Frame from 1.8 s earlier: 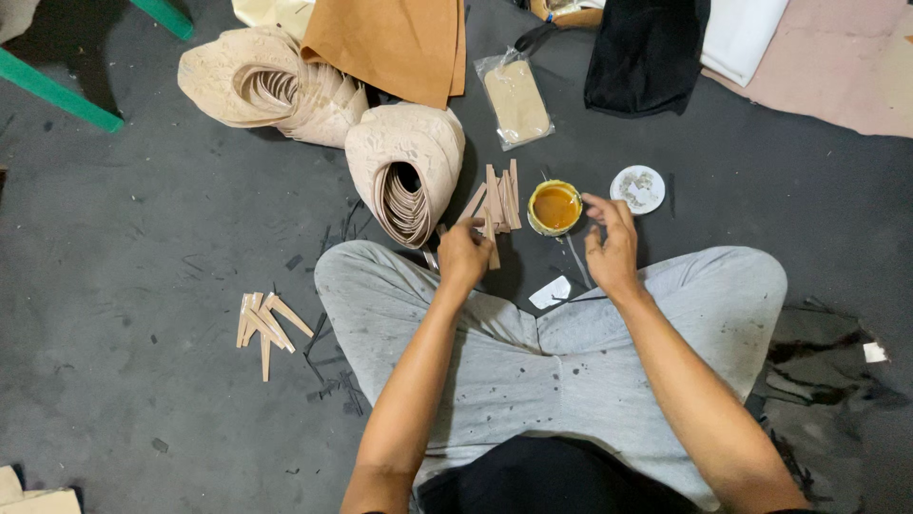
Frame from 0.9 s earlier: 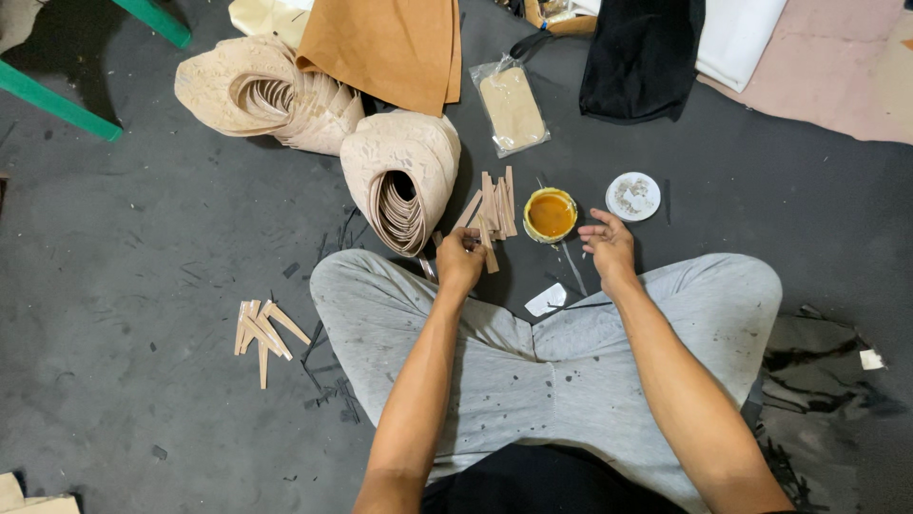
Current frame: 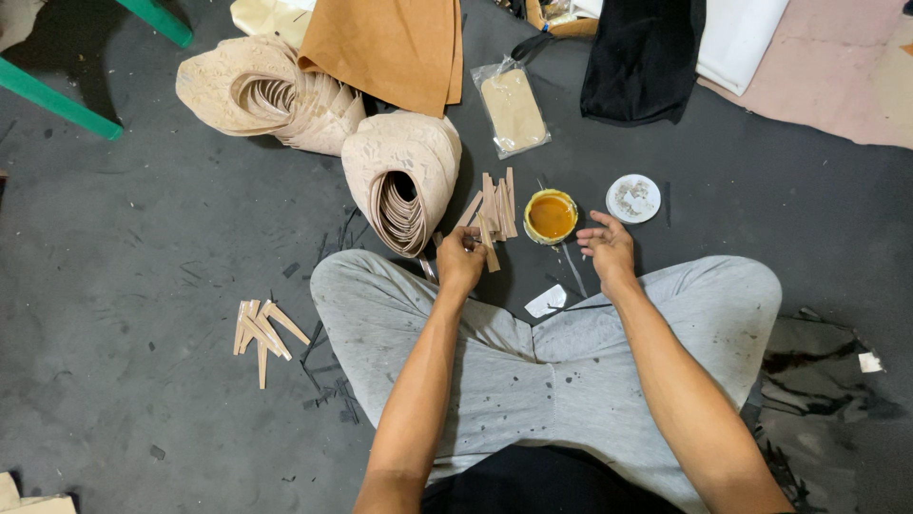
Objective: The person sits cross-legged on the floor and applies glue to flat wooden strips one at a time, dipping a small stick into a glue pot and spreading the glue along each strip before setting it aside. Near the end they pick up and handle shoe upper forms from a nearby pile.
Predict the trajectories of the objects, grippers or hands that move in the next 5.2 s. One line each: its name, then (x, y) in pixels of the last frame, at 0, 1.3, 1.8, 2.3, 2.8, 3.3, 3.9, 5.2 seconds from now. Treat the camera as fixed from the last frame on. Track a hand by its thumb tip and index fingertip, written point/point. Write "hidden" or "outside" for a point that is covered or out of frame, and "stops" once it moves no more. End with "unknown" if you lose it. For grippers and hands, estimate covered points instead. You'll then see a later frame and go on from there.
flat tapered wooden strip: (488, 247) (535, 254) (527, 241) (496, 230) (304, 203) stops
flat tapered wooden strip: hidden hidden hidden hidden (421, 256) (421, 256) hidden (530, 257)
left hand: (482, 248)/(477, 234) (526, 267)/(525, 219) (514, 251)/(512, 209) (486, 244)/(480, 207) (295, 199)/(292, 193) (273, 208)/(264, 192) (446, 243)/(439, 238) (521, 265)/(516, 221)
right hand: (590, 236)/(589, 210) (570, 238)/(539, 204) (574, 256)/(531, 237) (562, 273)/(511, 278) (540, 257)/(522, 234) (558, 245)/(543, 219) (575, 241)/(551, 217) (562, 245)/(527, 216)

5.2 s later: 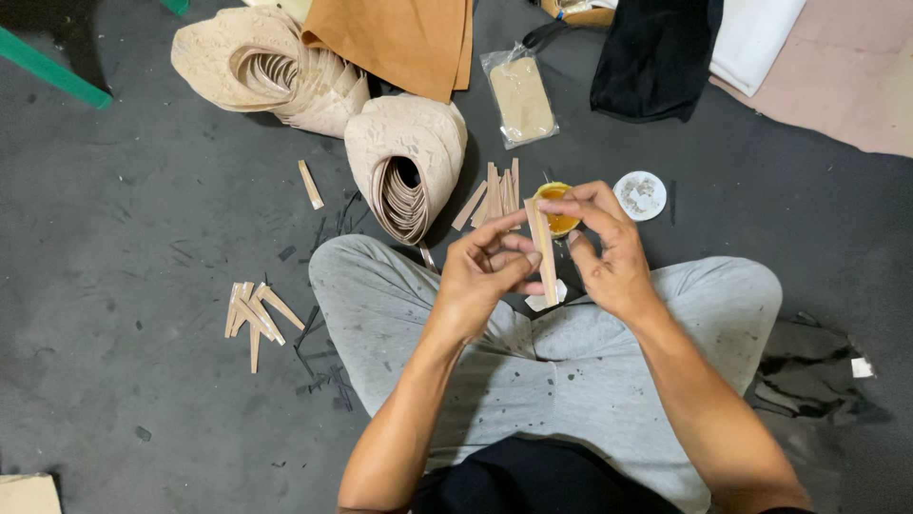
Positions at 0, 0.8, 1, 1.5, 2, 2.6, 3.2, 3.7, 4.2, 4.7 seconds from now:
flat tapered wooden strip: (542, 250) (556, 254) (540, 242) (423, 196) (293, 191) stops
flat tapered wooden strip: (427, 256) (427, 256) (427, 256) (427, 256) (427, 256) (427, 256) (427, 256) (433, 257) (481, 224) (452, 225)
left hand: (532, 258)/(529, 212) (546, 263)/(543, 214) (520, 244)/(523, 203) (405, 204)/(392, 175) (281, 185)/(279, 182) (258, 194)/(250, 172) (402, 254)/(405, 234) (390, 274)/(392, 254) (429, 255)/(434, 241) (455, 241)/(448, 229)
right hand: (576, 239)/(543, 207) (600, 242)/(552, 210) (586, 250)/(539, 244) (579, 266)/(528, 265) (563, 233)/(544, 200) (471, 264)/(481, 230) (451, 252)/(469, 222) (435, 260)/(451, 229) (488, 221)/(503, 186) (490, 257)/(504, 209)

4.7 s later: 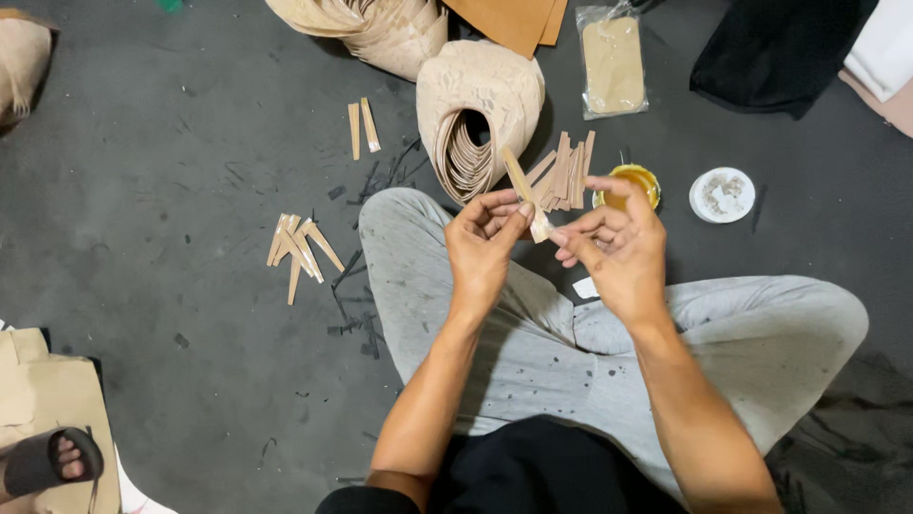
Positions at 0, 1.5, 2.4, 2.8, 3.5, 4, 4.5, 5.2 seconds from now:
flat tapered wooden strip: (525, 194) (516, 187) (537, 205) (574, 213) (597, 221) (576, 212) (331, 129) (337, 134)
left hand: (524, 212)/(518, 198) (513, 211)/(507, 195) (521, 227)/(525, 208) (560, 238)/(562, 207) (586, 253)/(588, 216) (572, 243)/(568, 210) (323, 141)/(316, 128) (375, 152)/(378, 130)
right hand: (562, 236)/(588, 187) (551, 239)/(600, 172) (648, 224)/(626, 197) (667, 235)/(642, 218) (672, 274)/(628, 244) (602, 263)/(648, 193) (577, 260)/(603, 207) (604, 243)/(620, 199)

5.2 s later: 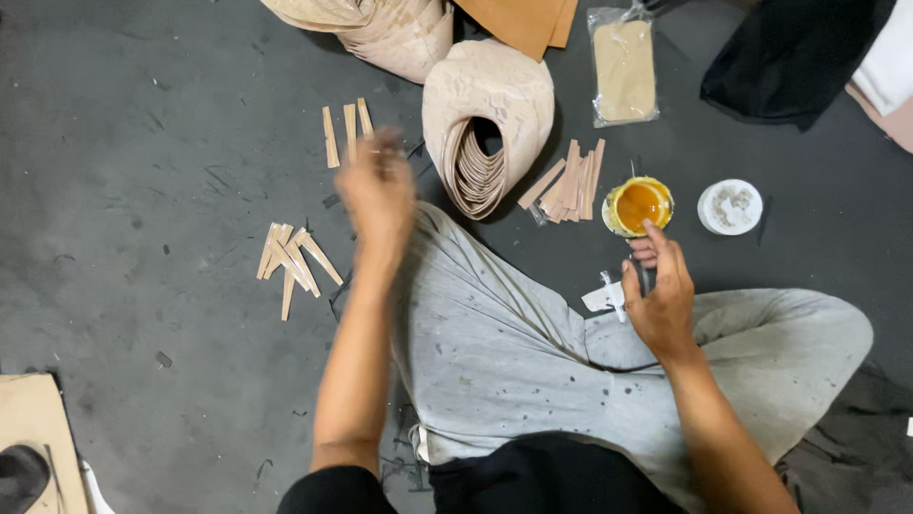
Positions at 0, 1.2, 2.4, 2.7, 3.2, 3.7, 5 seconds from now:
flat tapered wooden strip: (541, 184) (570, 237) (662, 289) (649, 278) (661, 290) (440, 172) (323, 145)
left hand: (385, 166)/(388, 142) (565, 236)/(547, 202) (645, 305)/(650, 251) (635, 292)/(634, 234) (633, 298)/(642, 247) (425, 192)/(416, 165) (584, 164)/(581, 161)
right hand: (628, 265)/(648, 222) (668, 244)/(646, 217) (718, 306)/(678, 284) (733, 340)/(702, 334) (722, 312)/(681, 302) (701, 310)/(657, 295) (653, 280)/(650, 241)

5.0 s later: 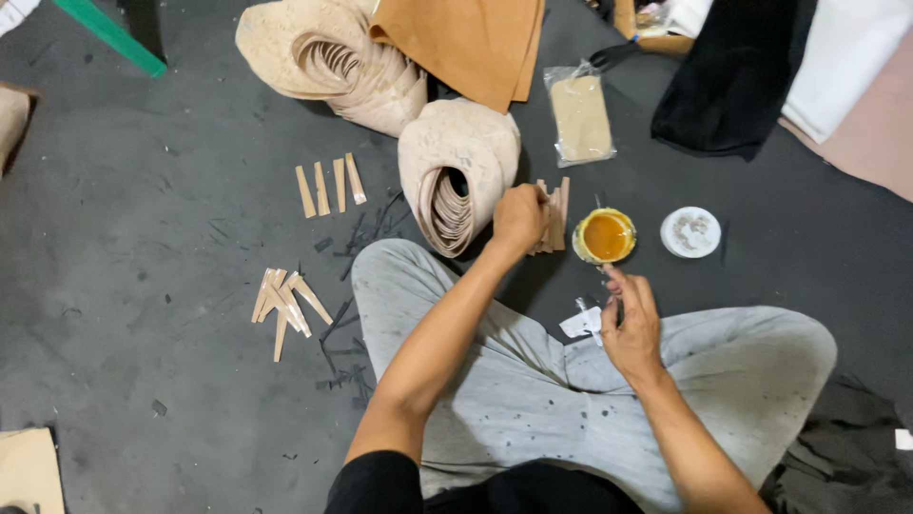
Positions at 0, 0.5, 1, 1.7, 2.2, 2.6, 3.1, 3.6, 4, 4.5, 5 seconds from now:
flat tapered wooden strip: hidden hidden (538, 237) (523, 266) (571, 282) (610, 305) (593, 285) (608, 296) (569, 272) (281, 196) (289, 197)
left hand: (546, 199)/(544, 197) (545, 239)/(529, 227) (544, 253)/(537, 249) (525, 287)/(516, 254) (567, 311)/(561, 264) (605, 345)/(601, 276) (587, 323)/(580, 253) (602, 335)/(597, 267) (560, 291)/(557, 244) (272, 199)/(266, 189) (280, 212)/(265, 197)
right hand: (615, 300)/(607, 264) (635, 299)/(642, 260) (635, 285)/(634, 243) (643, 278)/(621, 248) (654, 285)/(626, 258) (649, 303)/(619, 259) (652, 321)/(613, 298) (659, 297)/(612, 261) (634, 326)/(585, 323) (604, 281)/(584, 251) (616, 252)/(615, 213)

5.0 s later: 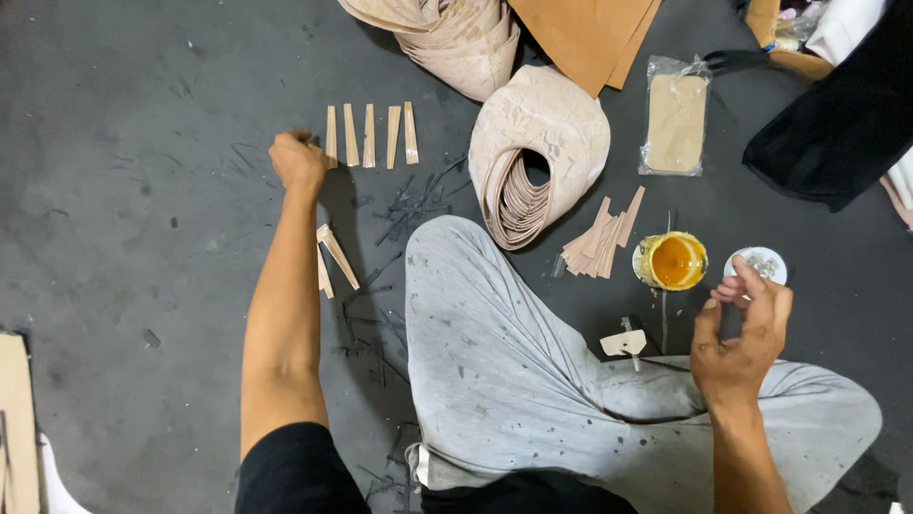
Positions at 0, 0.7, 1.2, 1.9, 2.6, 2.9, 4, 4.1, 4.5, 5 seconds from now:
flat tapered wooden strip: hidden hidden (601, 218) (615, 281) (710, 363) (698, 341) (523, 256) (410, 202) (312, 135) (313, 139)
left hand: (321, 153)/(306, 133) (608, 219)/(598, 223) (598, 222)/(584, 218) (604, 295)/(608, 274) (692, 387)/(702, 326) (687, 373)/(692, 306) (507, 270)/(500, 235) (400, 219)/(395, 200) (300, 137)/(299, 129) (298, 143)/(287, 131)
right hand: (717, 300)/(737, 261) (729, 311)/(762, 278) (715, 312)/(746, 280) (694, 305)/(680, 274) (758, 371)/(749, 336) (772, 426)/(756, 423) (666, 377)/(628, 373) (664, 366)/(627, 347) (663, 300)/(656, 268) (717, 305)/(729, 267)

